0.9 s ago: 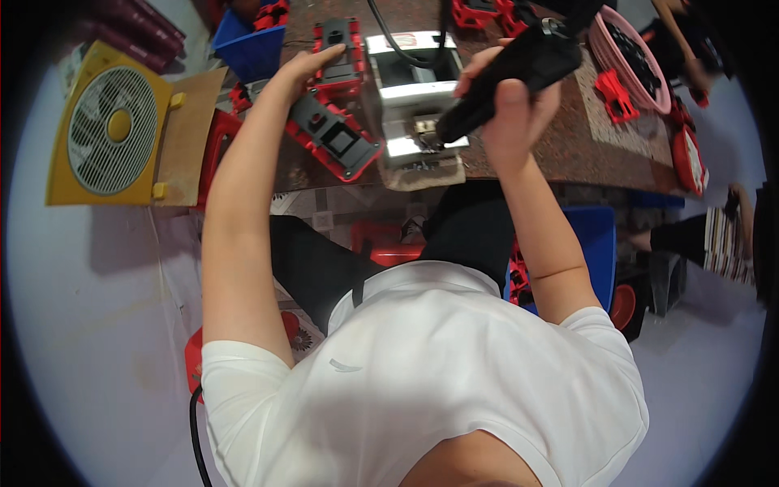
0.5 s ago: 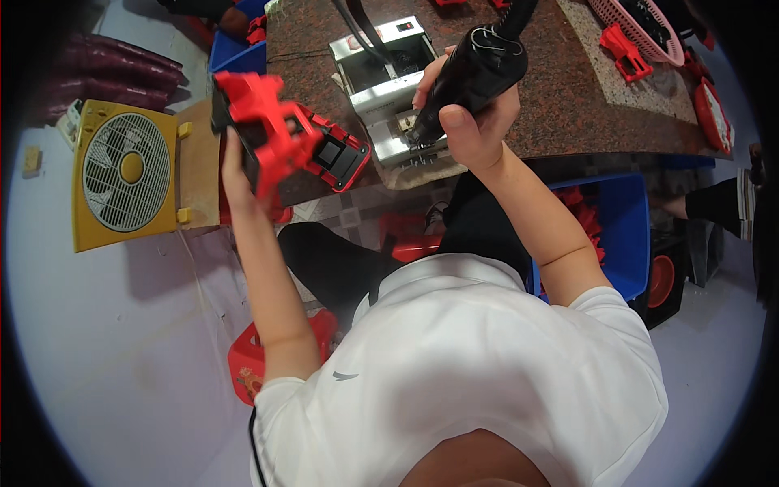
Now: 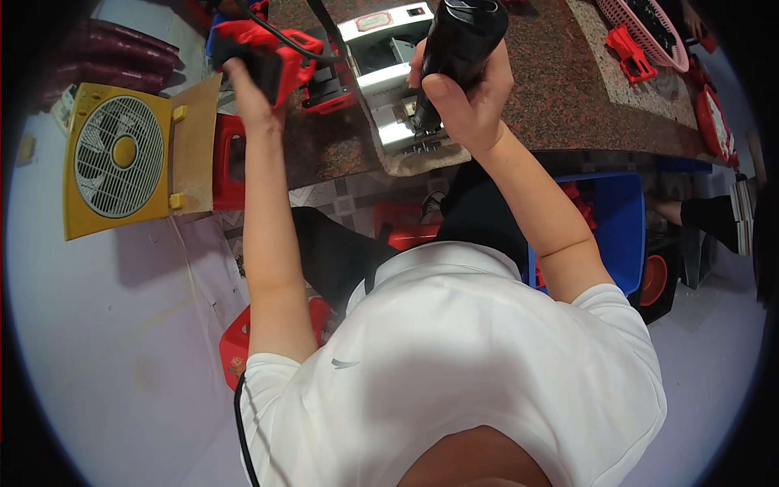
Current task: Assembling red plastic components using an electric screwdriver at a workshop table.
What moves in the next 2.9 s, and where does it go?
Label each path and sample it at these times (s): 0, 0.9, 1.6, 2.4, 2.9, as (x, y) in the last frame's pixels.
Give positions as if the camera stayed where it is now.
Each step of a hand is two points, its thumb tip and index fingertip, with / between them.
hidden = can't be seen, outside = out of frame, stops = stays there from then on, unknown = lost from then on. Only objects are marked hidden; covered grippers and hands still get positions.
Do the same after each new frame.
black electric screwdriver: (455, 55) (345, 68) (414, 64) (350, 92) (318, 100)
red plastic component with dark gray plate: (260, 63) (321, 137) (323, 134) (323, 126) (325, 126)
red plastic component with dark gray plate: (324, 80) (304, 75) stops
left hand: (229, 67)/(252, 44) (312, 134)/(300, 126) (313, 131)/(301, 124) (322, 120)/(305, 118) (321, 123)/(308, 118)
right hand: (413, 81)/(439, 35) (307, 85)/(335, 27) (388, 43)/(387, 1) (350, 114)/(340, 58) (290, 140)/(302, 68)

